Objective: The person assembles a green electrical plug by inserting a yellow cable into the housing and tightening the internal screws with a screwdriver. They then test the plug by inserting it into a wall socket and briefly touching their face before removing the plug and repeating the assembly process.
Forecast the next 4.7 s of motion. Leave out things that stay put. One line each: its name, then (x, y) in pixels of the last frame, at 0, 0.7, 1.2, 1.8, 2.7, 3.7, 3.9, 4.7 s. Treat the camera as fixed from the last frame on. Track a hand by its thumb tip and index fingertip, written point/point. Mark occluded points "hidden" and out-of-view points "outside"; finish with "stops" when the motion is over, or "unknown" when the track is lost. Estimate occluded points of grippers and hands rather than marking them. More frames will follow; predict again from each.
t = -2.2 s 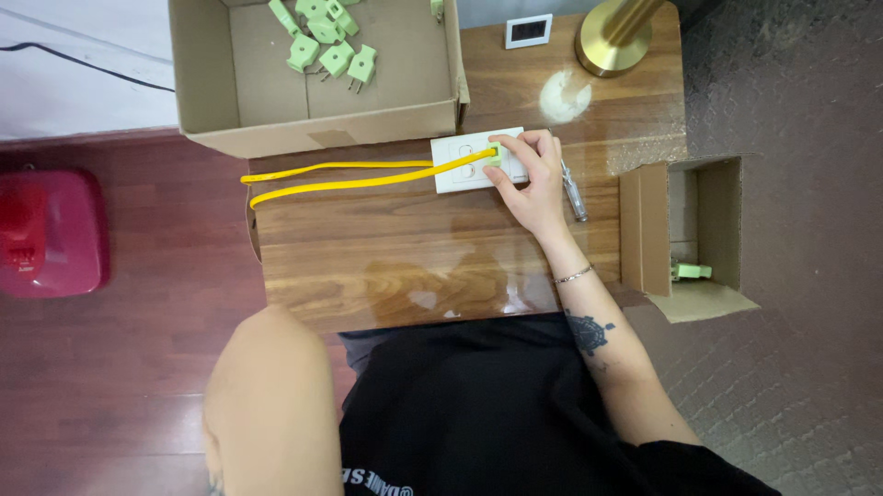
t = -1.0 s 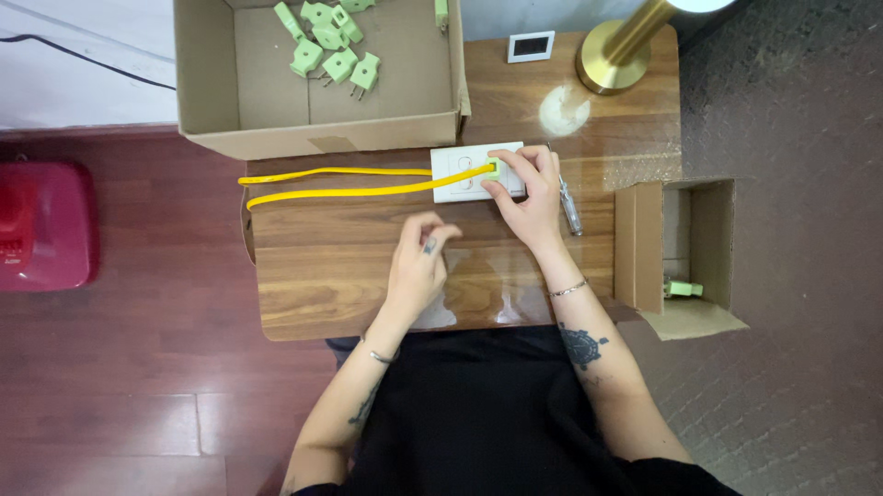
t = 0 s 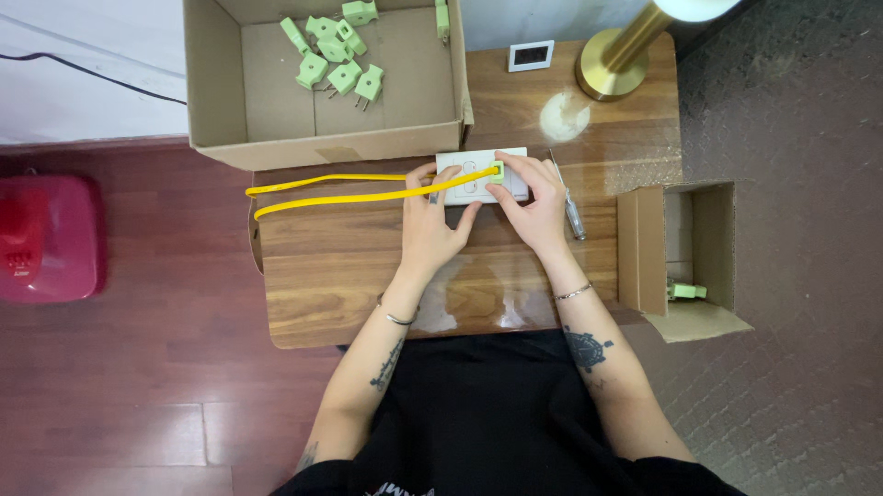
left hand: (478, 204)/(459, 168) (477, 204)/(470, 167) (477, 203)/(470, 167) (476, 203)/(470, 167) (477, 201)/(471, 164) (480, 202)/(473, 167) (482, 205)/(475, 169) (477, 207)/(472, 186)

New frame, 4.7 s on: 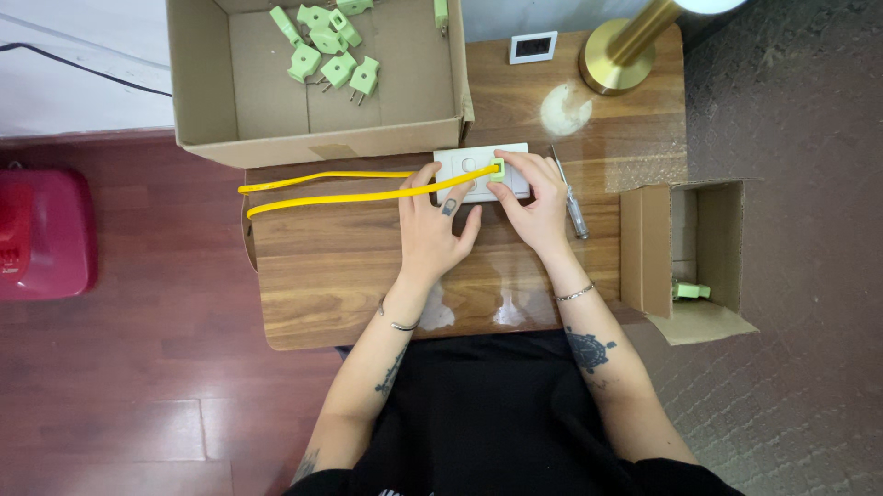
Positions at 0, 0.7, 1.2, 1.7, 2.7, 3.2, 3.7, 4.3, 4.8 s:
green electrical plug: (497, 169) (496, 169) (497, 169) (496, 171) (497, 169) (497, 173) (501, 196) (490, 246) (488, 246)
yellow cable: (346, 198) (346, 198) (346, 198) (346, 198) (346, 198) (347, 202) (345, 214) (339, 234) (339, 234)
left hand: (477, 206)/(472, 184) (482, 204)/(474, 184) (479, 200)/(460, 168) (484, 199)/(450, 157) (486, 199)/(453, 155) (484, 199)/(453, 153) (481, 227)/(477, 214) (479, 257)/(483, 244) (482, 258)/(481, 241)
right hand: (487, 181)/(494, 152) (487, 180)/(495, 152) (487, 180)/(495, 153) (488, 183)/(494, 153) (487, 178)/(491, 156) (490, 180)/(492, 157) (492, 207)/(496, 178) (488, 255)/(489, 232) (497, 256)/(494, 233)

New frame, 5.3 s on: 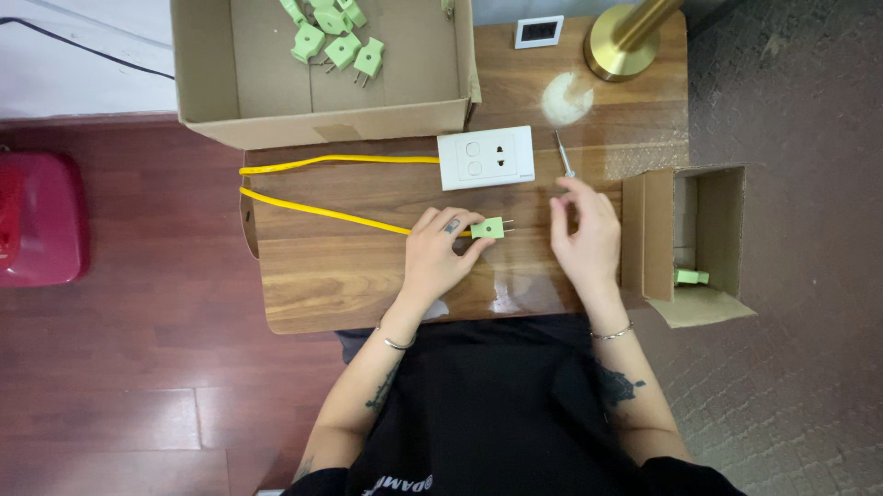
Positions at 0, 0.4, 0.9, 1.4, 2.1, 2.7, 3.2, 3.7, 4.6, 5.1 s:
clear-handled screwdriver: (567, 168) (574, 184) (583, 191) (550, 207) (517, 209) (511, 209) (508, 229) (501, 227) (507, 233) (512, 233)
right hand: (557, 200)/(555, 184) (571, 199)/(586, 195) (576, 193)/(590, 193) (531, 205)/(545, 201) (493, 215)/(510, 205) (494, 216)/(496, 212) (488, 238)/(502, 221) (484, 241)/(487, 214) (483, 239)/(497, 222) (483, 242)/(500, 218)

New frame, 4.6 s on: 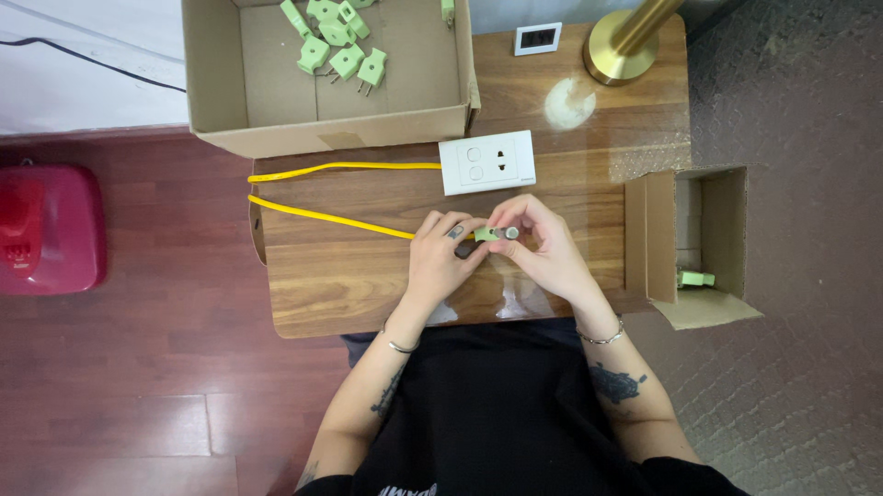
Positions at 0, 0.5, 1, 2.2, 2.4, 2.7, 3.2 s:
right hand: (486, 241)/(499, 225) (486, 244)/(503, 221) (509, 224)/(483, 209) (493, 233)/(488, 221) (507, 229)/(486, 213) (490, 242)/(504, 225) (497, 227)/(501, 208)

